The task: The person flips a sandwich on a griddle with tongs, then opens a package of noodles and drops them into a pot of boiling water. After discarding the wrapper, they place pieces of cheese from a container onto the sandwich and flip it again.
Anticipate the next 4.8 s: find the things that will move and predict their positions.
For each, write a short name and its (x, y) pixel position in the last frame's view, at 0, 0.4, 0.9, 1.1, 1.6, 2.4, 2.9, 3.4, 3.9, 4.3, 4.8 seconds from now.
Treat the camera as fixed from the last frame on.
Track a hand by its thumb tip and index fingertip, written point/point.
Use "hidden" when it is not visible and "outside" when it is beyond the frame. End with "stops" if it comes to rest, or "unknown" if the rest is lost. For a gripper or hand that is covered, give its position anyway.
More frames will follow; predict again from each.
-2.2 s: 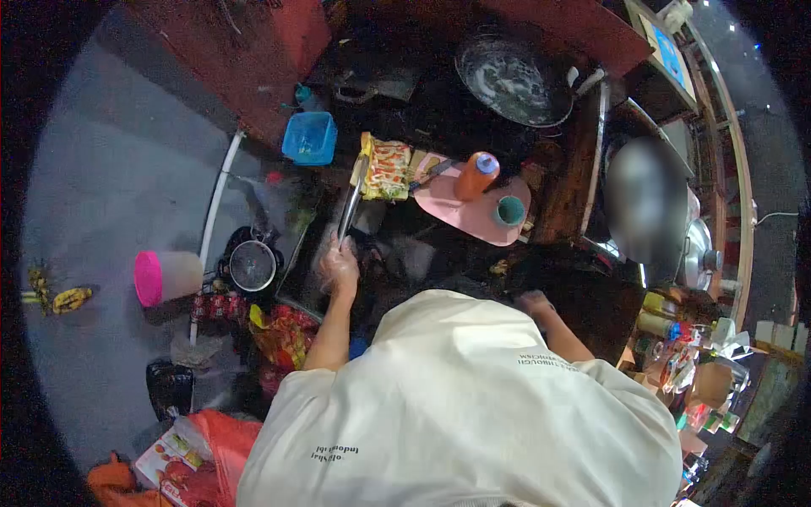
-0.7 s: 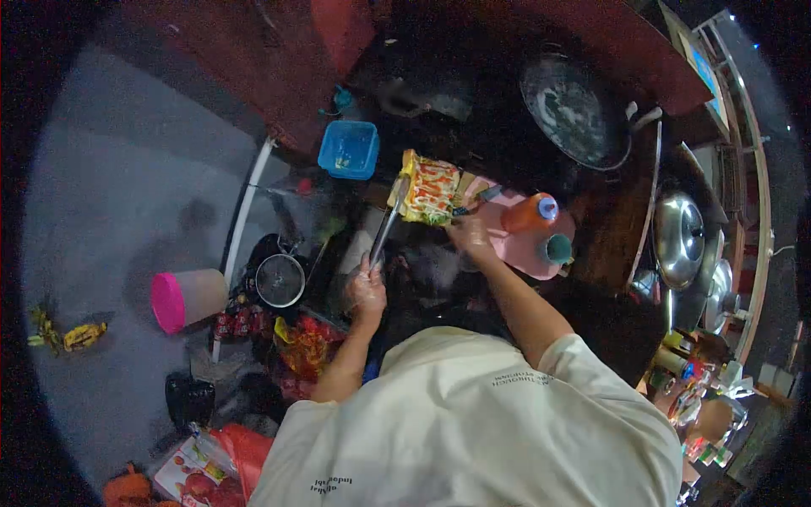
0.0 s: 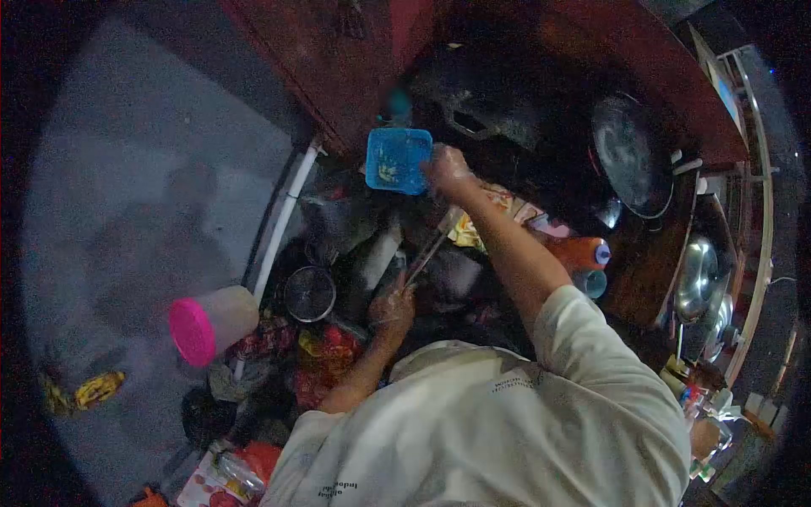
metal tongs with red handle: (427, 251) (422, 247) (423, 250) (423, 250) (420, 255) (424, 266) (438, 269) (469, 270) (483, 274) (480, 271) (491, 280)
square blue plastic container: (398, 160) (531, 180) (504, 203) (505, 207) (514, 208) (545, 209) (540, 247) (527, 301) (522, 302) stops
left hand: (409, 288)/(401, 272) (405, 283)/(396, 267) (408, 287)/(399, 271) (408, 288)/(398, 272) (407, 290)/(399, 276) (420, 302)/(409, 290) (433, 305)/(423, 290) (447, 311)/(441, 296) (455, 308)/(456, 292) (451, 308)/(452, 290) (464, 307)/(457, 285)
right hand: (423, 172)/(427, 168) (544, 215)/(550, 212) (520, 234)/(524, 234) (521, 235)/(523, 232) (528, 237)/(531, 240) (557, 226)/(561, 222) (549, 265)/(550, 253) (541, 308)/(544, 305) (535, 311)/(541, 306) (533, 308)/(539, 305) (530, 309)/(532, 305)

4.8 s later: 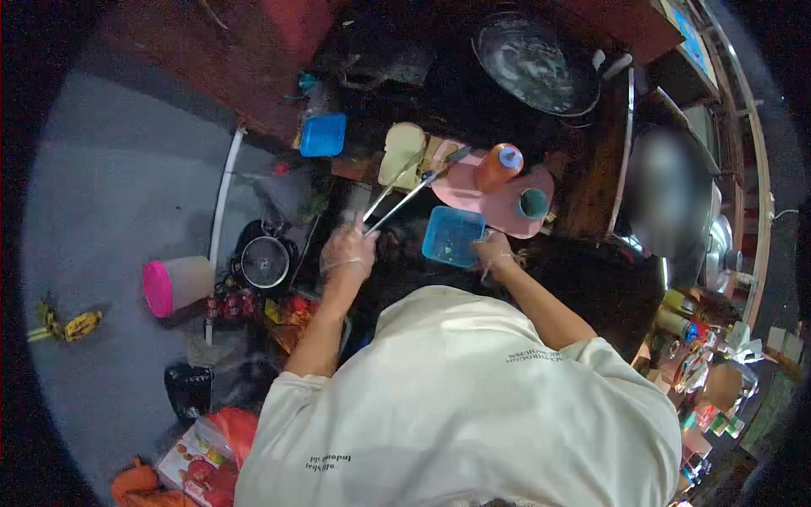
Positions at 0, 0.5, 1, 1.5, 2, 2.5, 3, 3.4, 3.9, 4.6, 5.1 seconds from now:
metal tongs with red handle: (392, 204) (366, 188) (250, 189) (279, 179) (520, 76) (322, 60) (376, 243) (395, 236) (395, 233) (404, 211) (391, 210)
square blue plastic container: (454, 237) (449, 227) (311, 135) stops
left hand: (368, 233)/(358, 214) (353, 224)/(356, 233) (246, 225)/(255, 235) (270, 217)/(286, 215) (518, 158)/(521, 125) (290, 127)/(286, 131) (365, 283)/(367, 275) (392, 275)/(390, 275) (400, 271)/(400, 268) (403, 219)/(412, 229) (388, 227)/(394, 233)
right hand: (471, 245)/(474, 242) (470, 237)/(472, 239) (323, 138)/(324, 139) (342, 162)/(344, 156) (472, 188)/(490, 164) (486, 237)/(491, 211) (510, 242)/(512, 225) (517, 254)/(517, 237) (542, 268)/(544, 252) (547, 277)/(548, 260) (530, 272)/(537, 254)

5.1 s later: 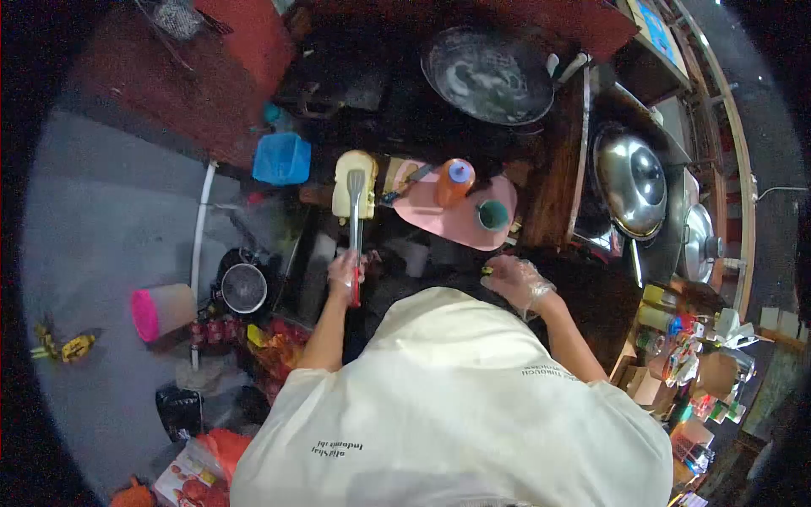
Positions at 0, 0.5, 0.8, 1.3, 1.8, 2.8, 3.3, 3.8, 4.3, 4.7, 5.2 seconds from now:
metal tongs with red handle: (355, 232) (304, 132) (319, 78) (291, 97) (208, 33) (164, 80) (140, 70) (137, 66) (145, 56) stops
white bread sandwich: (355, 185) (319, 86) (341, 47) stops
teal plastic cup: (492, 215) (492, 215) (492, 215) (492, 215) (492, 215) (492, 215) (492, 215) (492, 215) (492, 215) (494, 224) (345, 183)
left hand: (352, 249)/(359, 254) (298, 147)/(304, 159) (317, 77)/(321, 89) (288, 93)/(289, 113) (156, 65)/(164, 44) (140, 51)/(152, 39) (118, 43)/(130, 28) (136, 73)/(155, 45) (340, 187)/(350, 164) (433, 228)/(433, 212) (287, 214)/(286, 214)
right hand: (487, 283)/(495, 265) (471, 278)/(485, 265) (458, 294)/(474, 283) (430, 270)/(450, 256) (395, 239)/(415, 221) (397, 269)/(417, 260) (405, 271)/(424, 261) (453, 268)/(465, 267) (485, 226)/(520, 203) (483, 231)/(508, 217) (343, 200)/(353, 164)

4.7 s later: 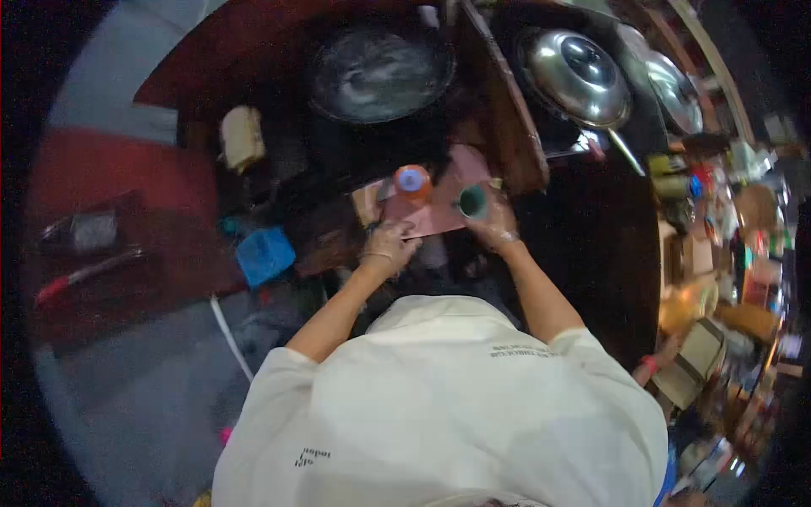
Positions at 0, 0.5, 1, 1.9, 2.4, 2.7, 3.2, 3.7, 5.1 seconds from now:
teal plastic cup: (471, 202) (325, 248) (307, 234) stops
small orange margarine tub: hidden hidden hidden (463, 139) (471, 127) (480, 160) (468, 182) (464, 189) (471, 186)
red spatula: hidden hidden hidden hidden (458, 156) (480, 173) (469, 189) hidden (463, 194)
metal spoon: hidden hidden hidden hidden (490, 147) (505, 182) (485, 203) hidden (495, 176)
left hand: (419, 241)/(411, 225) (297, 300)/(296, 300) (297, 316)/(295, 313) (334, 266)/(330, 261) (419, 219)/(417, 206) (473, 212)/(477, 194) (465, 216)/(457, 210) (445, 216)/(443, 211) (446, 214)/(442, 210)
right hand: (465, 215)/(480, 187) (332, 264)/(319, 229) (309, 253)/(300, 212) (474, 126)/(469, 130) (479, 139)/(480, 154) (489, 182)/(488, 182) (477, 199)/(475, 201) (481, 197)/(481, 205) (488, 191)/(494, 183)

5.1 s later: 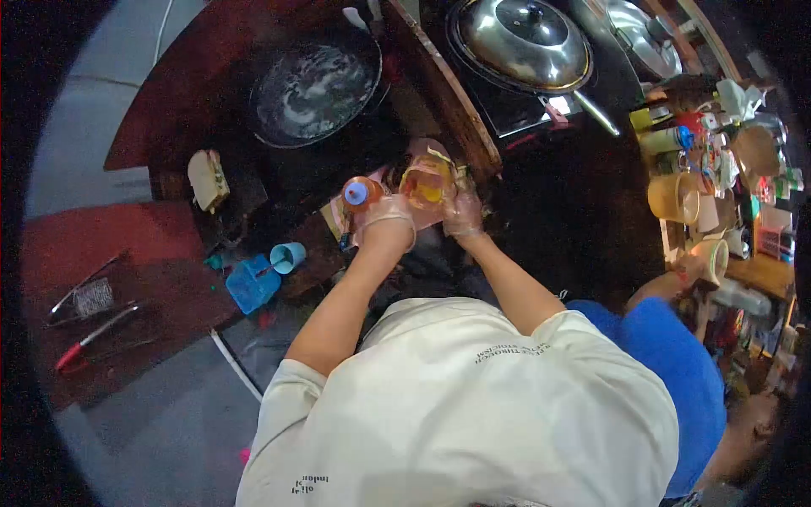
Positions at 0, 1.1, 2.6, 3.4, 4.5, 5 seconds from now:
small orange margarine tub: (427, 183) (409, 163) (412, 175) stops
red spatula: (414, 194) (243, 218) (199, 204) (201, 200) (208, 213) (195, 205)
metal spoon: (450, 167) (465, 125) (476, 161) (437, 175) (437, 167) (443, 178)
left hand: (400, 219)/(397, 215) (248, 267)/(251, 250) (189, 228)/(193, 215) (189, 228)/(193, 216) (206, 246)/(206, 234) (200, 219)/(205, 219)
right hand: (443, 185)/(452, 174) (431, 173)/(440, 171) (451, 197)/(462, 195) (437, 188)/(447, 203) (446, 185)/(457, 186) (449, 189)/(459, 193)

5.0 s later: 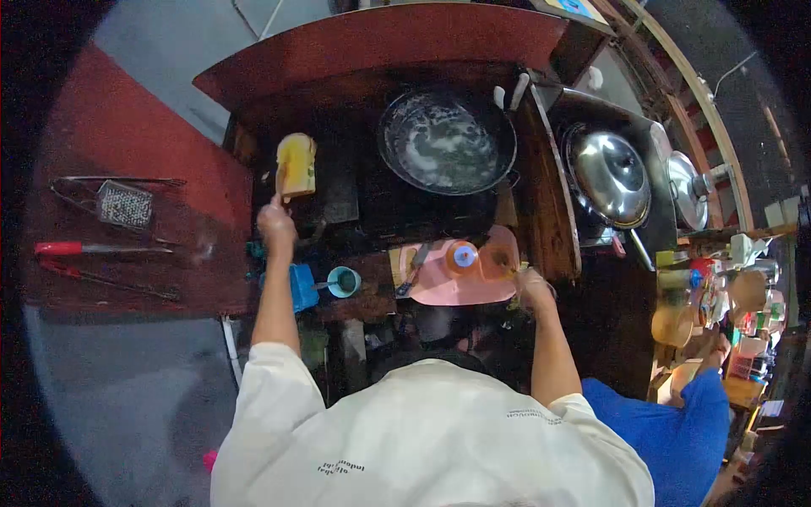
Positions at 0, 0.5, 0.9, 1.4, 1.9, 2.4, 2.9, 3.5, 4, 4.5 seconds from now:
metal tongs with red handle: (105, 264) (105, 264) (105, 264) (105, 264) (102, 252) (96, 256) (233, 269) (302, 208) (270, 198) (257, 206)
white bread sandwich: (297, 166) (297, 166) (297, 166) (297, 166) (297, 166) (297, 166) (297, 166) (294, 164) (273, 148) (296, 169)
red spatula: (281, 184) (289, 165) (354, 175) (318, 240) (322, 263) (330, 250) (341, 221) (360, 210) (359, 213) (352, 225)
left hand: (280, 201)/(283, 204) (292, 181)/(289, 179) (370, 207)/(369, 189) (140, 287)/(139, 261) (74, 277)/(76, 274) (69, 276)/(72, 273) (213, 311)/(207, 312) (297, 224)/(302, 227) (263, 229)/(261, 227) (250, 239)/(247, 236)
right hand: (513, 277)/(516, 283) (526, 278)/(533, 295) (449, 283)/(449, 274) (344, 277)/(351, 288) (349, 290)/(354, 302) (350, 276)/(355, 290) (354, 247)/(358, 259) (372, 239)/(374, 253) (371, 245)/(372, 262) (363, 256)/(366, 270)

